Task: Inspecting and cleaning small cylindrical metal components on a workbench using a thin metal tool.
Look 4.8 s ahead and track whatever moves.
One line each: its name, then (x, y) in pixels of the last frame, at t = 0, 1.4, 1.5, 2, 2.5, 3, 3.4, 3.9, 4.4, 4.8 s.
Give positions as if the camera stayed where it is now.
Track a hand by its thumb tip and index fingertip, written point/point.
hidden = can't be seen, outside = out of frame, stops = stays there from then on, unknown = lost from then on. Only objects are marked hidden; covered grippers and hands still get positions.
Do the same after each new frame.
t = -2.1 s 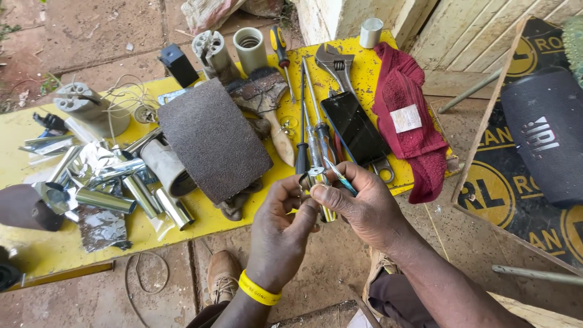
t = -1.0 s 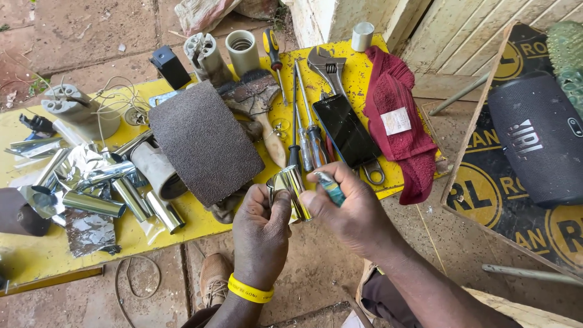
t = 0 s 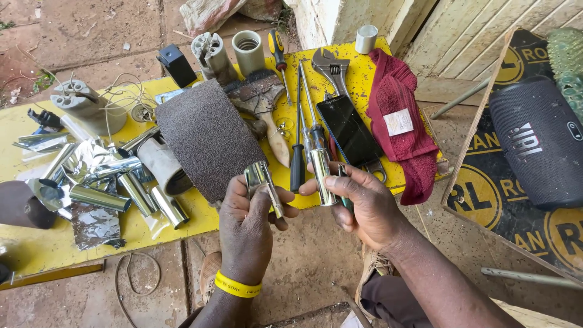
shiny foil-wound cylinder: (322, 177) (315, 170) (312, 169) (293, 181) (282, 192) (288, 198) (290, 206) (282, 193) (287, 205) (297, 214)
thin metal blade with blue handle: (344, 187) (344, 176) (344, 176) (331, 187) (337, 189) (344, 188) (336, 190) (327, 193) (319, 202) (319, 207)
curled piece of shiny foil: (264, 187) (148, 191) stops
left hand: (265, 186)/(267, 185) (122, 202)/(125, 171) (123, 190)/(124, 161) (295, 183)/(314, 171) (274, 182)/(297, 165) (282, 172)/(297, 200) (281, 181)/(304, 195) (299, 182)/(293, 198) (271, 176)/(304, 184) (280, 183)/(315, 186)
right hand: (328, 181)/(314, 173) (317, 186)/(333, 178) (321, 181)/(332, 177) (310, 192)/(310, 190) (346, 167)/(305, 178) (349, 162)/(316, 183) (325, 178)/(319, 189) (325, 182)/(317, 179) (313, 190)/(311, 186) (311, 194)/(311, 194)

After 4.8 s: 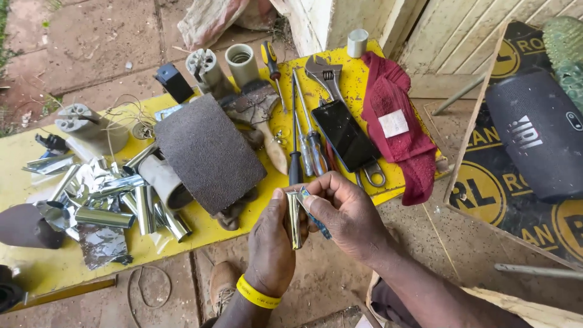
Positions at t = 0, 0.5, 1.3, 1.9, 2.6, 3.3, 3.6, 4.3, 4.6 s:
shiny foil-wound cylinder: (294, 220) (293, 222) (294, 222) (290, 220) (284, 219) (271, 213) (268, 211) (296, 216) (296, 215)
thin metal blade with blue handle: (314, 212) (315, 208) (304, 193) (301, 198) (293, 207) (282, 226) (281, 230) (313, 199) (312, 197)
left hand: (275, 190)/(310, 191) (278, 195)/(303, 215) (282, 197)/(298, 198) (278, 195)/(296, 194) (271, 194)/(288, 193) (256, 195)/(274, 187) (249, 189)/(269, 185) (280, 192)/(295, 189) (282, 193)/(295, 188)
right hand: (306, 200)/(306, 200) (308, 196)/(307, 195) (308, 196)/(308, 190) (302, 200)/(303, 199) (296, 212)/(296, 206) (285, 229)/(282, 224) (284, 233)/(281, 227) (310, 194)/(311, 190) (309, 192)/(310, 190)

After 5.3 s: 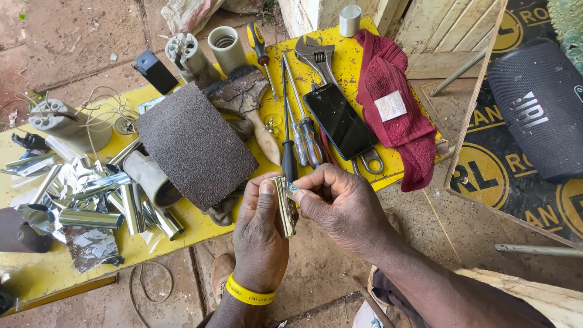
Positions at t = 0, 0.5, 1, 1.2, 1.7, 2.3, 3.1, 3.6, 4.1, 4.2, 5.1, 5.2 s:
shiny foil-wound cylinder: (283, 207) (277, 206) (261, 200) (261, 199) (266, 200) (284, 201) (297, 201) (298, 198) (298, 187) (296, 188) (296, 205) (297, 204)
thin metal blade with blue handle: (294, 190) (287, 200) (278, 218) (279, 216) (284, 218) (306, 180) (320, 186) stops
left hand: (267, 184)/(280, 176) (257, 183)/(272, 176) (240, 180)/(254, 172) (241, 179)/(256, 169) (244, 179)/(261, 170) (262, 182)/(281, 169) (267, 181)/(285, 181) (278, 187)/(291, 174) (286, 190)/(287, 188) (283, 190)/(285, 191) (278, 193)/(281, 197) (278, 191)/(282, 196)
right hand: (295, 195)/(298, 193) (290, 205)/(291, 202) (281, 225)/(279, 220) (280, 224)/(281, 218) (288, 221)/(286, 216) (309, 184)/(303, 174) (289, 207)/(299, 187) (294, 205)/(298, 180) (291, 205)/(302, 183) (290, 205)/(301, 183) (300, 193)/(286, 175) (300, 193)/(288, 174)

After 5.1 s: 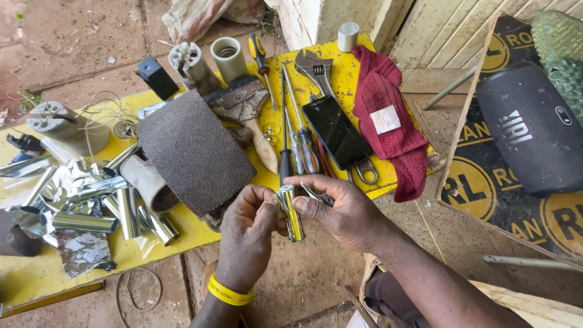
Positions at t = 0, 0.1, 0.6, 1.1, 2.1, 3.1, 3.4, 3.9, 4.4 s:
shiny foil-wound cylinder: (291, 212) (293, 211) (293, 214) (298, 206) (273, 214) (279, 215) (279, 216) (273, 214) (266, 209)
thin metal blade with blue handle: (317, 195) (318, 193) (314, 195) (323, 186) (324, 190) (303, 216) (302, 214) (284, 221) (278, 230)
left hand: (274, 200)/(277, 204) (275, 198)/(278, 204) (275, 201)/(276, 206) (282, 199)/(283, 202) (273, 201)/(277, 198) (265, 191)/(288, 186) (265, 192)/(287, 188) (258, 189)/(280, 186) (246, 189)/(269, 184)
right hand: (296, 201)/(283, 183) (296, 200)/(284, 181) (295, 203)/(283, 184) (297, 204)/(297, 182) (321, 179)/(298, 168) (293, 207)/(291, 200) (297, 207)/(294, 201) (287, 224)/(285, 219) (281, 231)/(279, 228)

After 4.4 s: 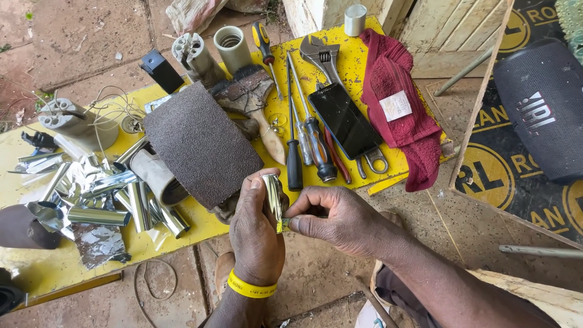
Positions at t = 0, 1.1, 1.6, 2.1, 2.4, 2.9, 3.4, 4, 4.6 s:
shiny foil-wound cylinder: (274, 202) (284, 198) (291, 189) (292, 190) (299, 198) (310, 190) (321, 178) (323, 182) (317, 185)
thin metal blade with blue handle: (287, 222) hidden hidden hidden (336, 175) (342, 168) (351, 161) (350, 161) (344, 164)
left hand: (254, 183)/(276, 176) (275, 181)/(260, 178) (296, 195)/(288, 181) (278, 187)/(276, 181) (285, 189)/(284, 185) (299, 197)/(298, 179) (312, 205)/(315, 198) (313, 212)/(316, 189) (303, 212)/(301, 219)
right hand: (290, 224)/(287, 220) (298, 208)/(295, 201) (303, 196)/(293, 192) (337, 156)/(306, 176) (307, 183)/(307, 183) (316, 173)/(319, 172) (319, 164)/(322, 150) (318, 167)/(319, 152) (313, 169)/(316, 156)

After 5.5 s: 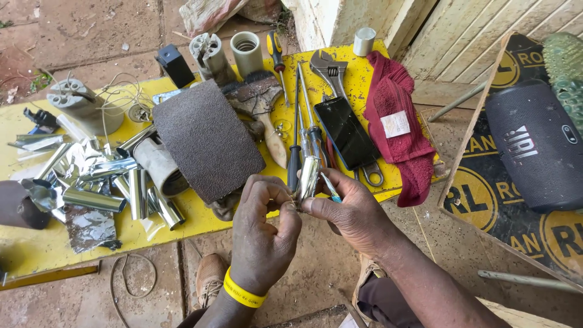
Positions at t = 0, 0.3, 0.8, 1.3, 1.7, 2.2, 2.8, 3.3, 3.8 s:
shiny foil-wound cylinder: (309, 179) (302, 180) (298, 181) (298, 179) (295, 182) (295, 183) (292, 191) (290, 185) (297, 195)
thin metal blade with blue handle: (331, 188) (328, 191) (331, 190) (331, 190) (327, 193) (324, 196) (325, 199) (325, 196) (325, 171)
left hand: (286, 205)/(282, 209) (304, 200)/(293, 184) (286, 194)/(273, 186) (295, 195)/(291, 184) (280, 192)/(277, 198) (296, 195)/(262, 163) (282, 195)/(269, 160) (293, 190)/(276, 177) (294, 197)/(289, 163)
right hand: (303, 204)/(298, 181) (295, 204)/(298, 174) (298, 211)/(300, 173) (298, 207)/(315, 188) (296, 210)/(311, 192) (296, 208)/(310, 190) (303, 211)/(306, 194) (300, 209)/(307, 192) (335, 177)/(315, 174)

